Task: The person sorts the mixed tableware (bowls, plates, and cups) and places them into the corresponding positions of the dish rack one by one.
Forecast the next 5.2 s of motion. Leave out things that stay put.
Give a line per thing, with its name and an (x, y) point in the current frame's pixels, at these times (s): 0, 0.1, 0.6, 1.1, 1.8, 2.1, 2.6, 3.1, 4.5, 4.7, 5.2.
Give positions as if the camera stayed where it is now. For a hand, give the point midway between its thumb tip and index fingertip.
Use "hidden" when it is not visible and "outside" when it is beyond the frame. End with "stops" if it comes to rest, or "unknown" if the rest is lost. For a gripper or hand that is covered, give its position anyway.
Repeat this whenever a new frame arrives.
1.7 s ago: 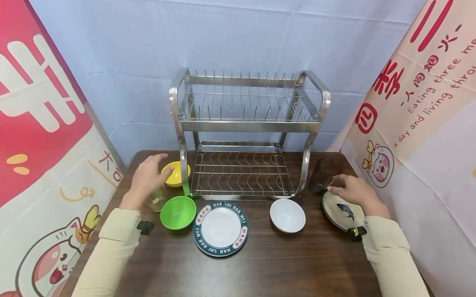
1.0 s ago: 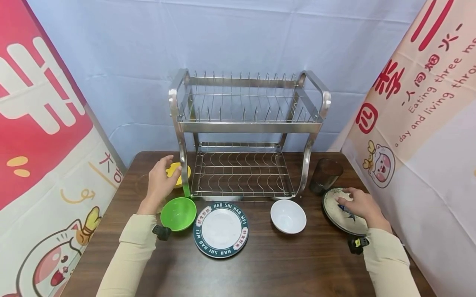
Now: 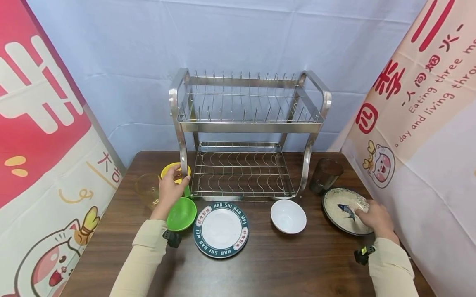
cream plate with blue fish design: (347, 211) (347, 211) (347, 211) (349, 212) (350, 211) (350, 211) (350, 211) (351, 212) (365, 195) (370, 191) (381, 177)
right hand: (367, 206) (368, 206) (375, 210) (378, 216) (375, 228) (377, 231) (380, 228) (378, 228) (405, 196) (412, 190) (428, 176)

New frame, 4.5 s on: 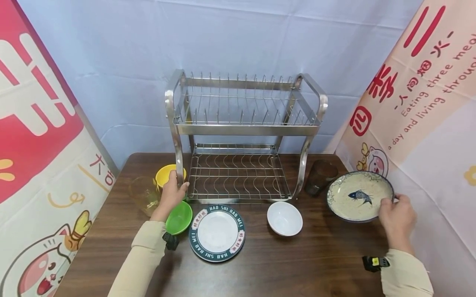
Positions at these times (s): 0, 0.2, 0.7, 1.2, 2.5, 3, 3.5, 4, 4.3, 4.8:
cream plate with blue fish design: (361, 196) (365, 193) (376, 179) (386, 161) hidden hidden hidden (335, 75) (326, 72) (307, 75)
right hand: (398, 197) (405, 192) (421, 178) (438, 158) unknown

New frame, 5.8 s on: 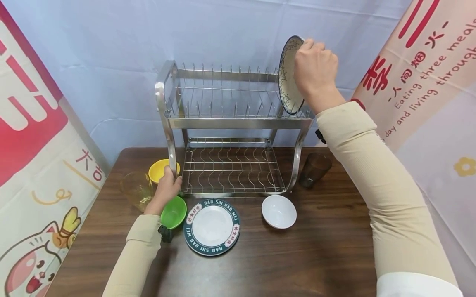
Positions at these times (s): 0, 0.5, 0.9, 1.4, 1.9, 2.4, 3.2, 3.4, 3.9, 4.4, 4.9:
right hand: (315, 51) (314, 60) (315, 62) (317, 59) (304, 70) (303, 71) (325, 85) (328, 89) (331, 109) (330, 126) (321, 138)

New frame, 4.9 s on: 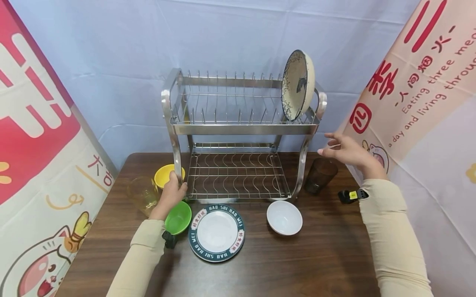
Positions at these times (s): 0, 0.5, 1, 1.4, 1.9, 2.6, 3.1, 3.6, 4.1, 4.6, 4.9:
left hand: (189, 180) (189, 180) (189, 180) (188, 180) (188, 180) (189, 180) (189, 181) (189, 181) (187, 183) (195, 198) (202, 203)
right hand: (326, 143) (318, 152) (308, 158) (303, 162) (303, 165) (305, 163) (305, 164) stops

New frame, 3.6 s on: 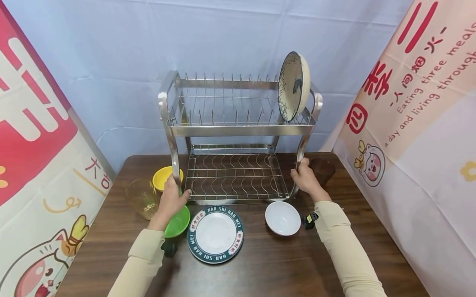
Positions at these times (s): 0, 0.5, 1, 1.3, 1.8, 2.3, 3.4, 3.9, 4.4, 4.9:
left hand: (187, 182) (185, 184) (194, 199) (201, 204) (212, 214) (219, 224) (223, 256) (224, 256) (221, 252) (226, 246)

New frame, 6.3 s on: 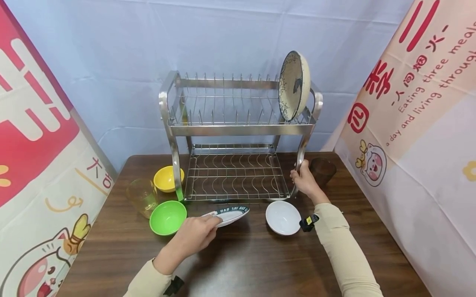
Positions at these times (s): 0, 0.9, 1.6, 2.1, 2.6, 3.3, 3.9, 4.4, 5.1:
white plate with teal lettered rim: (221, 219) (228, 208) (233, 188) (233, 173) (234, 160) (232, 136) (229, 120) (241, 98) (255, 87)
left hand: (222, 226) (224, 208) (222, 193) (223, 182) (220, 172) (214, 152) (215, 140) (229, 129) (250, 108)

